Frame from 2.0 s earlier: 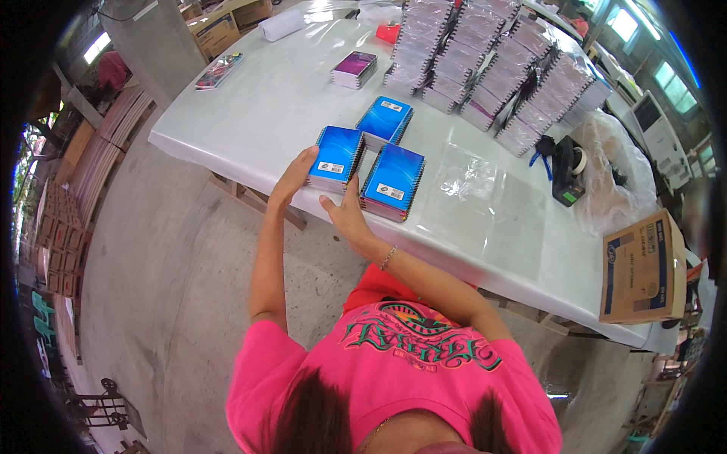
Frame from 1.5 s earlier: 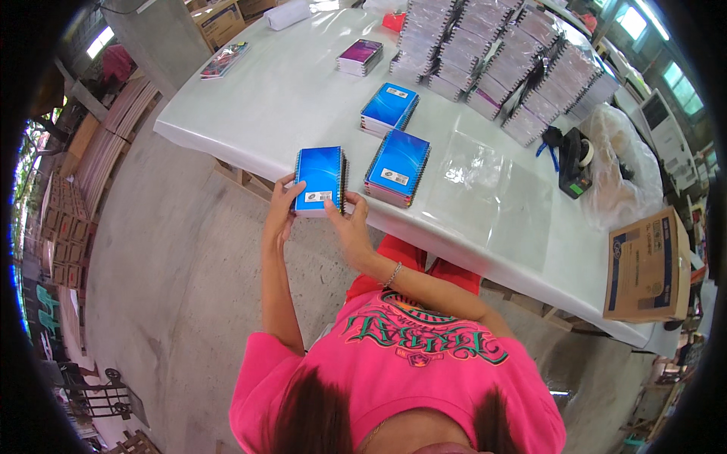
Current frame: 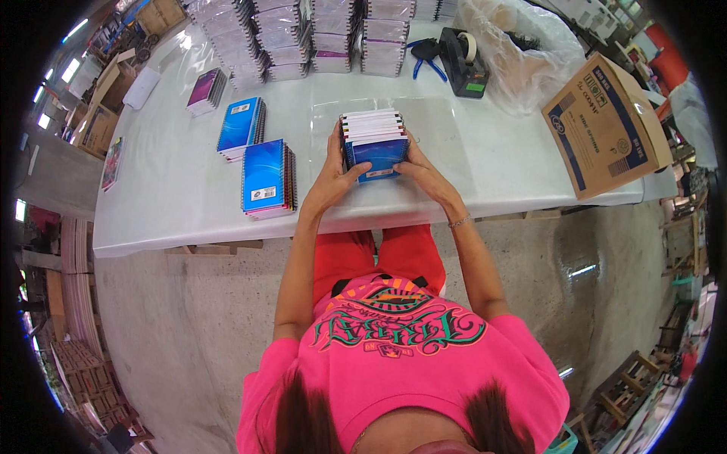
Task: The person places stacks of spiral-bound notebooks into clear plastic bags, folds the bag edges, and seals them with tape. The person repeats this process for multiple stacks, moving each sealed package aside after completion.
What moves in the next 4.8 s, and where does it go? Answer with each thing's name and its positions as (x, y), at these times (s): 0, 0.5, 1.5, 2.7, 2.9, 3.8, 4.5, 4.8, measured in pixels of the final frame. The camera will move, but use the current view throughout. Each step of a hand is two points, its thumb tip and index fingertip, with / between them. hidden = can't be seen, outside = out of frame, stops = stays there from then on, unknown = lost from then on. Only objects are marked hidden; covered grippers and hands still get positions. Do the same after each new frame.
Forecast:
clear plastic wrapping sheet: (426, 148) (426, 148) (426, 148) (389, 154) stops
left hand: (369, 165)/(338, 120) (369, 165)/(336, 125) (372, 131)/(366, 134) (334, 146)/(314, 138) (330, 145)/(314, 136) (327, 136)/(324, 130) (341, 121)/(335, 130) (350, 118)/(342, 126)
right hand: (397, 172)/(395, 123) (384, 168)/(395, 124) (396, 140)/(391, 139) (440, 142)/(459, 133) (444, 143)/(456, 133) (452, 137)/(453, 139) (439, 122)/(442, 131) (428, 115)/(432, 124)

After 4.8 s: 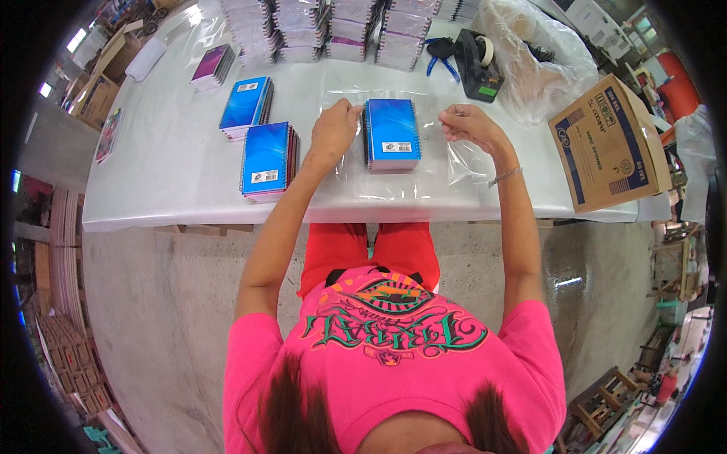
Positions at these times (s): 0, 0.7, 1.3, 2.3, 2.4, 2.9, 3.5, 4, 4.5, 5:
left hand: (360, 107)/(350, 114) (379, 112)/(374, 115) (376, 143)/(378, 113) (391, 156)/(387, 110) (392, 157)/(388, 109) (384, 134)/(380, 108) (382, 140)/(375, 117) (386, 140)/(378, 116) (387, 141)/(379, 115) (379, 141)/(368, 125)
right hand: (439, 113)/(442, 122) (400, 121)/(405, 125) (400, 122)/(404, 125) (410, 125)/(403, 126) (409, 136)/(399, 125) (389, 150)/(387, 112) (494, 68)/(495, 74) (499, 98)/(498, 103) (395, 117)/(403, 122) (391, 125)/(415, 123)

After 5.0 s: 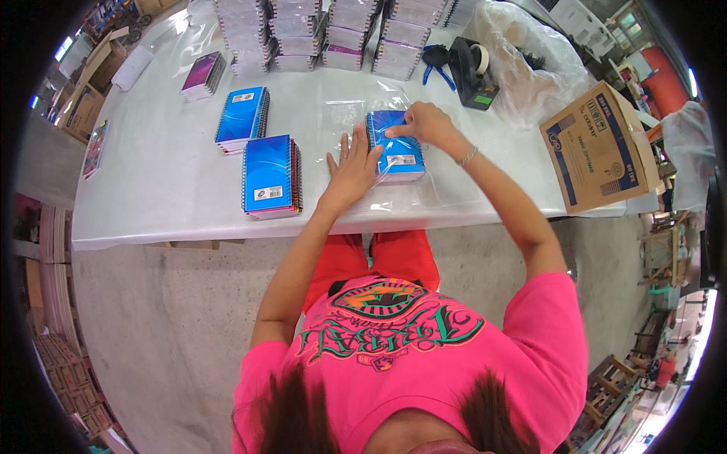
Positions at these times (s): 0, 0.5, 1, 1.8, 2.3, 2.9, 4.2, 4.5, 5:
left hand: (380, 152)/(367, 134) (393, 135)/(364, 109) (362, 133)/(390, 106) (385, 152)/(363, 115) (376, 128)/(377, 108) (377, 123)/(380, 112) (381, 143)/(386, 136) (385, 142)/(387, 136) (379, 142)/(384, 140)
right hand: (391, 135)/(415, 132) (409, 138)/(433, 110) (401, 150)/(417, 100) (390, 159)/(406, 124) (397, 128)/(399, 117) (394, 141)/(393, 117) (498, 90)/(494, 96) (504, 116)/(503, 121) (404, 136)/(402, 148)

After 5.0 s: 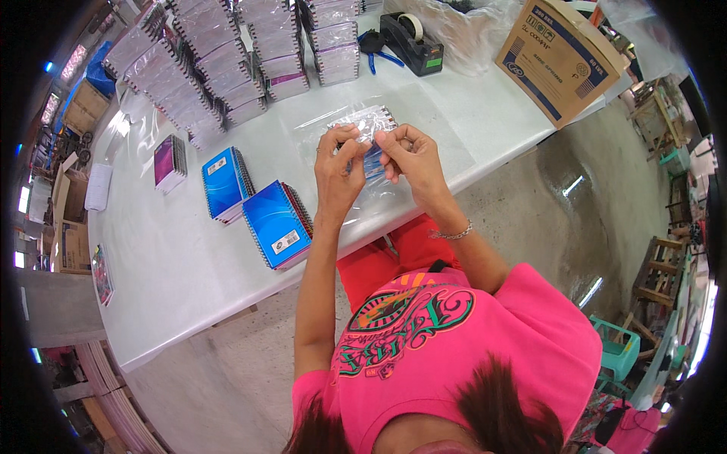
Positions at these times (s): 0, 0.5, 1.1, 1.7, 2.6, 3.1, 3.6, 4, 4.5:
left hand: (360, 149)/(364, 146) (362, 160)/(363, 117) (393, 140)/(374, 86) (379, 160)/(327, 118) (288, 115)/(261, 86) (360, 154)/(340, 127) (359, 144)/(354, 133) (351, 120)/(334, 105) (353, 125)/(352, 120)
right hand: (381, 134)/(384, 145) (372, 138)/(380, 149) (367, 202)/(362, 201) (390, 162)/(378, 104) (415, 81)/(406, 53) (383, 157)/(385, 104) (375, 144)/(370, 125) (368, 120)/(359, 104) (374, 142)/(360, 118)

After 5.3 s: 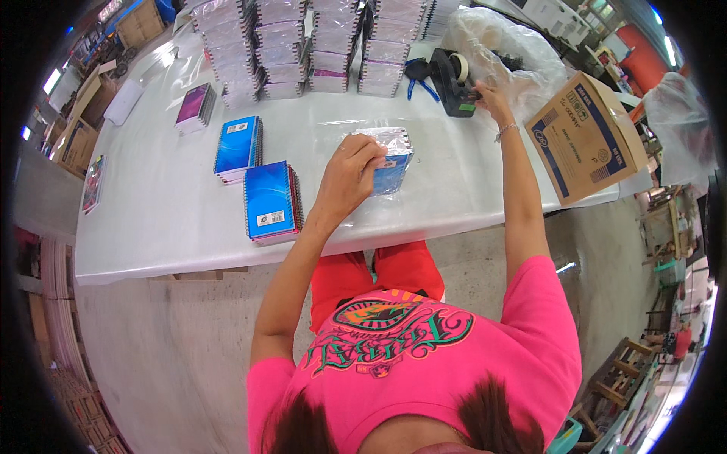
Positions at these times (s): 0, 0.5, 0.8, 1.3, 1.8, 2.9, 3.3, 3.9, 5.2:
stack of spiral notebooks with blue cover: (383, 160) (383, 159) (385, 158) (381, 156) (383, 158) (184, 95) (191, 102) stops
stack of spiral notebooks with blue cover: (273, 202) (273, 202) (273, 202) (273, 202) (273, 202) (273, 202) (273, 202) (271, 209) (391, 171)
clear plastic wrapping sheet: (383, 160) (383, 159) (385, 158) (382, 154) (384, 156) (184, 95) (191, 102) stops
left hand: (376, 161)/(381, 153) (376, 160)/(379, 152) (382, 162)/(383, 156) (377, 162)/(379, 160) (376, 169)/(386, 138) (181, 102)/(174, 72) (202, 137)/(191, 129) (262, 201)/(263, 206) (376, 183)/(355, 149)
right hand: (473, 81)/(471, 85) (477, 91)/(476, 95) (488, 126)/(488, 129) (397, 151)/(396, 163) (388, 151)/(393, 165) (446, 182)/(460, 199) (356, 191)/(358, 191) (281, 214)/(296, 178) (402, 190)/(404, 153)

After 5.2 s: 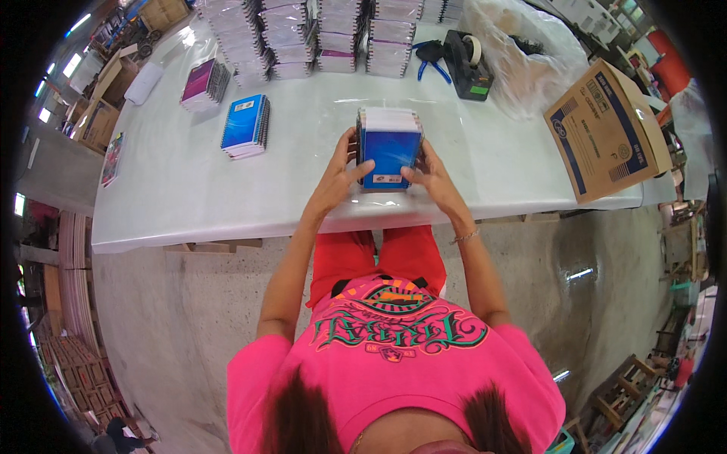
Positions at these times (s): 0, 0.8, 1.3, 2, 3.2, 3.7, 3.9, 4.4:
left hand: (375, 161)/(357, 127) (381, 130)/(374, 136) (373, 130)/(356, 132) (337, 144)/(329, 140) (345, 129)/(337, 125) (349, 126)/(338, 128) (345, 125)/(338, 134) (356, 115)/(349, 122)
right hand: (402, 170)/(408, 133) (407, 139)/(401, 142) (420, 135)/(415, 137) (456, 153)/(472, 145) (451, 144)/(454, 142) (448, 138)/(450, 142) (447, 131)/(448, 138) (429, 120)/(431, 130)

